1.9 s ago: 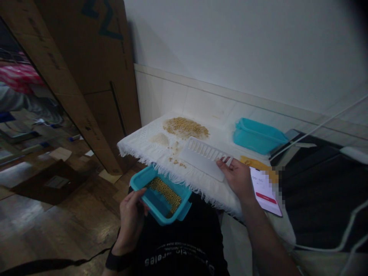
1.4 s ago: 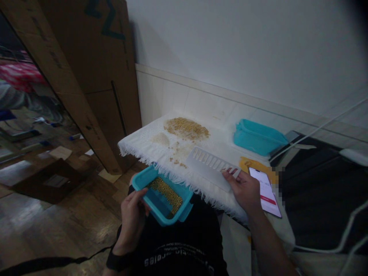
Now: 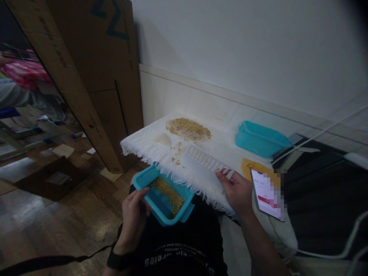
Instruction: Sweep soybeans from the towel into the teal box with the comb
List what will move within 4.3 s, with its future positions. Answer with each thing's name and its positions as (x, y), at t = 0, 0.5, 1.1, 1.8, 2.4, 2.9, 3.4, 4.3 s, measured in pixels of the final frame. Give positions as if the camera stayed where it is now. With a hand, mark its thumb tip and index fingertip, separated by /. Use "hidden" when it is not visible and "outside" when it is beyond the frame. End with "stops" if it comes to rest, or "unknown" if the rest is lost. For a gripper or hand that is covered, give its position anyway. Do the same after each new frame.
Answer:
white plastic comb: (206, 166) (195, 170) (200, 163) (193, 161) (196, 153) (192, 152) (186, 148) (183, 149)
teal box with soybeans: (163, 195) (160, 195) (160, 194) (158, 193) (155, 192) stops
left hand: (148, 188)/(147, 202) (146, 188)/(143, 200) (145, 187)/(143, 201) (143, 186)/(141, 201) (140, 186)/(138, 200) stops
right hand: (217, 171)/(215, 173) (209, 172)/(208, 176) (211, 168)/(210, 172) (201, 167)/(200, 171) (204, 159)/(203, 163) (200, 155)/(200, 160) (192, 150)/(193, 157) (190, 153)/(190, 158)

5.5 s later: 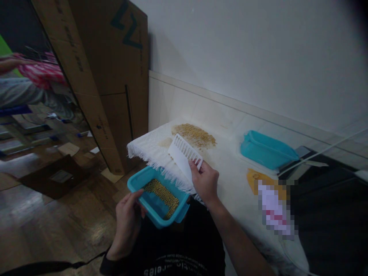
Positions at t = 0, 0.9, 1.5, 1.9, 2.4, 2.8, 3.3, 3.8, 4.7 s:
white plastic comb: (185, 156) (176, 156) (179, 158) (214, 153) (200, 148) (196, 148) (193, 148) (192, 153) (186, 156)
teal box with soybeans: (158, 197) (150, 186) (149, 186) (154, 193) (156, 193) (155, 193) (155, 193) (155, 192) (152, 190)
left hand: (143, 189)/(141, 202) (135, 179)/(133, 189) (134, 180)/(132, 190) (140, 185)/(138, 195) (141, 185)/(139, 196) (141, 186)/(138, 196) (140, 185)/(138, 197) (140, 186)/(138, 196) (137, 184)/(135, 195)
right hand: (191, 161)/(191, 167) (183, 160)/(183, 167) (190, 162)/(189, 166) (222, 153)/(220, 155) (207, 150)/(206, 152) (203, 150)/(202, 153) (201, 149)/(200, 152) (200, 156)/(199, 160) (194, 158)/(194, 164)

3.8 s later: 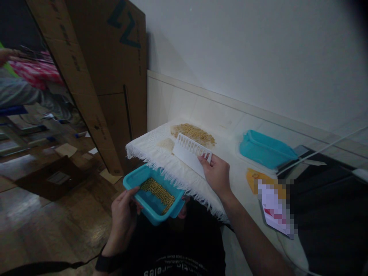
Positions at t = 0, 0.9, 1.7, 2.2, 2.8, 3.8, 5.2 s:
white plastic comb: (191, 153) (185, 157) (219, 150) (228, 158) (215, 153) (200, 148) (214, 167)
teal box with soybeans: (154, 194) (151, 192) (149, 192) (155, 194) (158, 196) (162, 200) (164, 201)
left hand: (139, 187)/(137, 198) (136, 186)/(134, 197) (135, 187)/(133, 196) (140, 187)/(139, 196) (144, 188)/(142, 198) (148, 189)/(146, 203) (150, 190)/(148, 203)
right hand: (200, 156)/(199, 161) (194, 159)/(193, 164) (227, 153)/(226, 155) (233, 165)/(233, 171) (222, 159)/(221, 163) (209, 154)/(208, 156) (215, 183)/(213, 175)

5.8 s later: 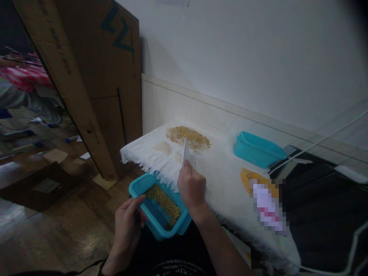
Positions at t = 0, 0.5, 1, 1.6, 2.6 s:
white plastic comb: (185, 153) (170, 142) (186, 157) (173, 159) (168, 155)
right hand: (186, 168)/(185, 161) (172, 157)/(171, 151) (195, 158)/(201, 153) (179, 157)/(183, 151) (173, 154)/(177, 150)

